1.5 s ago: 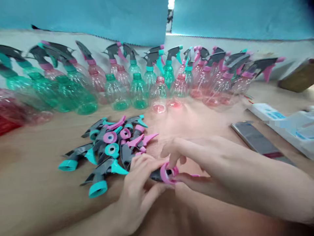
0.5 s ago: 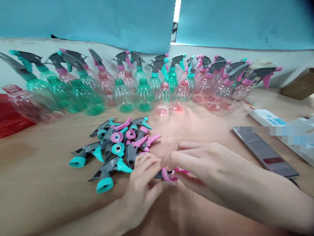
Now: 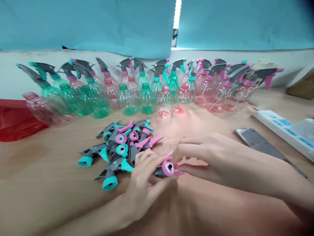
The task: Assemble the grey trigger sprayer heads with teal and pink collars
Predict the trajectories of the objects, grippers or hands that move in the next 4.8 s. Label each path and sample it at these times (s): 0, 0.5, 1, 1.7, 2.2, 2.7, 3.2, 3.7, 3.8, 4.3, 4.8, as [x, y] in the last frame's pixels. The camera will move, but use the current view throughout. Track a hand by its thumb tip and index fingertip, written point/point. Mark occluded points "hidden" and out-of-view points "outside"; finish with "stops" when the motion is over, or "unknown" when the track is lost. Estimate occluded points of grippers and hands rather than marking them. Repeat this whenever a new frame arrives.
grey sprayer head with pink collar: [166, 169] [139, 159] [137, 164] [128, 164] [131, 157] [133, 151] [128, 154] [129, 149] stops
grey sprayer head with teal collar: [93, 153] [93, 153] [93, 153] [87, 179] [72, 189] [112, 192] [102, 184] [138, 187] [149, 184] [169, 173] [171, 180]
grey sprayer head with teal collar: [112, 171] [112, 171] [112, 171] [112, 171] [112, 171] [111, 186] [98, 171] [100, 175] stops
left hand: [173, 173]/[172, 166] [142, 150]/[145, 137] [89, 142]/[95, 136] [60, 204]/[83, 179] [66, 207]/[73, 191] [109, 209]/[117, 195] [101, 191]/[104, 180] [147, 193]/[143, 179] [158, 193]/[156, 178] [177, 178]/[179, 165] [181, 187]/[182, 181]
right hand: [180, 169]/[177, 170] [180, 152]/[175, 146] [147, 189]/[139, 147] [119, 187]/[114, 142] [105, 186]/[109, 144] [138, 172]/[137, 135] [131, 170]/[132, 138] [156, 162]/[151, 128] [168, 165]/[161, 128] [187, 168]/[195, 170] [186, 177]/[188, 186]

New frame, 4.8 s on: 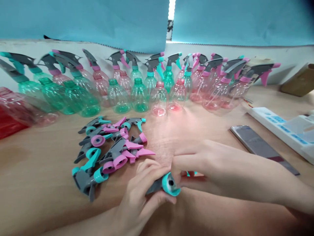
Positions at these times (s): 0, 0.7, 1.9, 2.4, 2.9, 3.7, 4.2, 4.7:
left hand: [175, 194]/[176, 185] [168, 187]/[168, 185] [167, 188]/[171, 172] [171, 193]/[173, 174] [171, 195]/[172, 179] [175, 196]/[174, 184] [170, 193]/[172, 182] [168, 191]/[172, 182]
right hand: [180, 183]/[182, 193] [185, 190]/[181, 193] unknown

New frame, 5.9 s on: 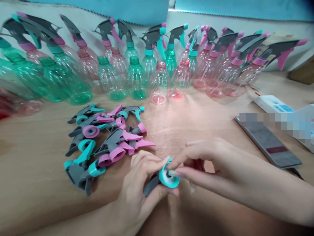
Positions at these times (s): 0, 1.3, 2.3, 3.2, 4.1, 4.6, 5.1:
left hand: [173, 187]/[173, 172] [174, 185]/[177, 175] [171, 179]/[173, 164] [174, 183]/[174, 167] [173, 181]/[175, 164] [175, 184]/[177, 162] [168, 177]/[177, 159]
right hand: [176, 175]/[172, 185] [183, 185]/[176, 197] [182, 177]/[176, 182] [180, 178]/[184, 176] [176, 179]/[170, 184] [179, 176]/[171, 179] [177, 175]/[175, 180]

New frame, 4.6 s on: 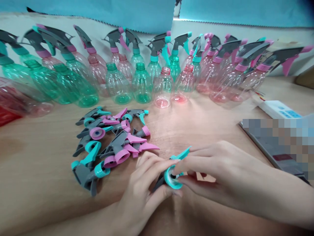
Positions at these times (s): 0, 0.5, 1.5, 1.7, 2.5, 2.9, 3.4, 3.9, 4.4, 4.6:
grey sprayer head with pink collar: [121, 144] [121, 144] [121, 144] [121, 144] [121, 144] [121, 144] [121, 144] [119, 146] [121, 151] [130, 155]
grey sprayer head with teal collar: [168, 178] [168, 175] [167, 175] [168, 176] [172, 180] [200, 157] [213, 126] stops
left hand: [180, 188]/[182, 166] [173, 180]/[181, 163] [176, 183]/[176, 169] [179, 184]/[176, 172] [176, 187]/[172, 167] [175, 185]/[172, 165] [167, 195]/[176, 190] [123, 168]/[125, 149] [126, 161]/[125, 147] [140, 165]/[136, 151]
right hand: [184, 180]/[175, 182] [182, 179]/[180, 184] [179, 181]/[171, 181] [179, 181]/[178, 182] [172, 207]/[171, 177] [207, 167]/[207, 153] [216, 134]/[217, 129] [205, 161]/[201, 149] [185, 230]/[184, 227] [187, 230]/[182, 217]

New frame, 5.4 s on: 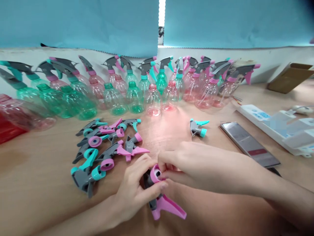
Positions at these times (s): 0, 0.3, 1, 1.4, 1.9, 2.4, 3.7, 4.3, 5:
left hand: [167, 180]/[164, 174] [172, 190]/[163, 179] [174, 190]/[161, 180] [168, 177]/[161, 174] [162, 174]/[160, 175] [162, 173]/[158, 177] [170, 183]/[165, 168] [170, 183]/[164, 169] [169, 183]/[164, 165]
right hand: [167, 173]/[171, 177] [169, 176]/[175, 180] [165, 174]/[169, 174] [164, 175]/[168, 169] [166, 175]/[168, 169] [173, 169]/[163, 173] [173, 161]/[172, 163] [170, 169]/[169, 169] [169, 171]/[160, 165]

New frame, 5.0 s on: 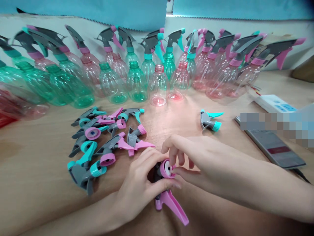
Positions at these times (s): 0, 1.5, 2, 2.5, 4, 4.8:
grey sprayer head with pink collar: [162, 178] [162, 180] [163, 181] [161, 181] [208, 134] hidden
left hand: [178, 183]/[173, 163] [180, 188]/[173, 173] [182, 192]/[175, 173] [183, 191]/[175, 169] [169, 170]/[168, 156] [152, 151]/[155, 147]

